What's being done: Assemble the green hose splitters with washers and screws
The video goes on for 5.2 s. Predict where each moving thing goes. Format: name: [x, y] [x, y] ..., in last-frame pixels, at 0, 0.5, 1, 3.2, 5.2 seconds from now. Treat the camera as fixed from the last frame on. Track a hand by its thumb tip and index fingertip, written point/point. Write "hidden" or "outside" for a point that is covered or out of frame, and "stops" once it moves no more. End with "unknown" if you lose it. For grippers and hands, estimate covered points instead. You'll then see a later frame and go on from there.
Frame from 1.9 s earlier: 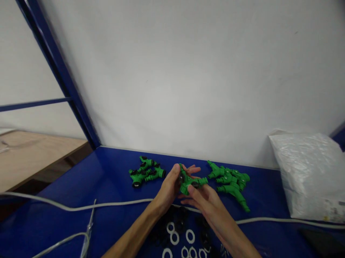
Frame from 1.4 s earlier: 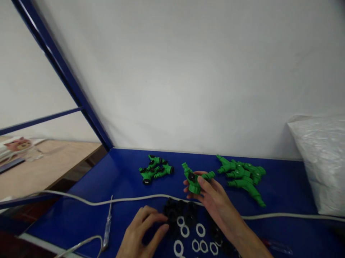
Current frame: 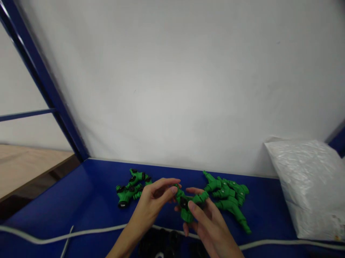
green Y-shaped hose splitter: [189, 204] [196, 202] [196, 206] [198, 203] hidden
small black O-ring: [178, 185] [187, 191] [185, 201] hidden [187, 194]
left hand: [179, 188]/[181, 183] [185, 198]/[187, 193] [186, 202]/[187, 197] [159, 211]/[165, 206] [188, 194]/[186, 196]
right hand: [192, 200]/[188, 189] [187, 201]/[188, 190] [189, 203]/[185, 200] [183, 205]/[192, 174] unknown

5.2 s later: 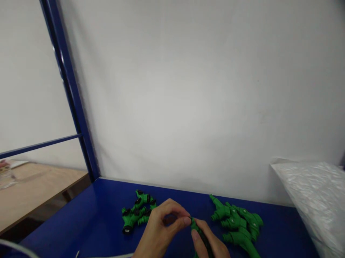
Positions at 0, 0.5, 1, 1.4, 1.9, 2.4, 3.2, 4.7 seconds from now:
green Y-shaped hose splitter: hidden [198, 249] [198, 253] outside outside [197, 231] [176, 225] [165, 221]
small black O-ring: [191, 218] [188, 229] [186, 235] [183, 244] [182, 246] [180, 235] hidden hidden
left hand: [191, 218]/[190, 220] [187, 231]/[192, 230] [187, 239]/[186, 238] [184, 241]/[182, 244] [186, 229]/[191, 229] [194, 248]/[193, 217] [182, 215]/[186, 226] [165, 208]/[174, 209]

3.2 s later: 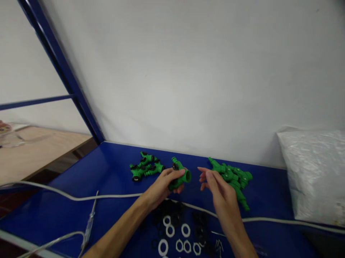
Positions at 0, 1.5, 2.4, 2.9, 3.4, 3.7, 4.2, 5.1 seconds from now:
green Y-shaped hose splitter: [180, 177] [169, 174] [181, 171] [184, 171] [186, 169] [186, 170] [187, 170] [167, 168]
white washer: [185, 230] hidden [182, 176] [183, 174] [185, 171] [186, 173] [187, 173] [169, 163]
left hand: [185, 170]/[188, 178] [169, 164]/[177, 166] [177, 164]/[183, 172] [179, 164]/[182, 164] [183, 171]/[186, 169] [184, 174]/[185, 172] [182, 170]/[183, 171] [166, 155]/[176, 156]

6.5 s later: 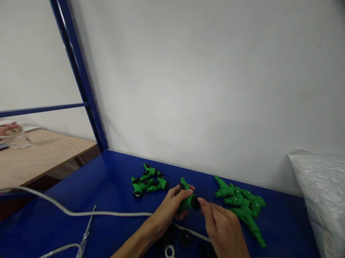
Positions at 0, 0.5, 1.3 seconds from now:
right hand: [203, 204]/[196, 205] [197, 211]/[191, 195] [192, 209]/[191, 205]

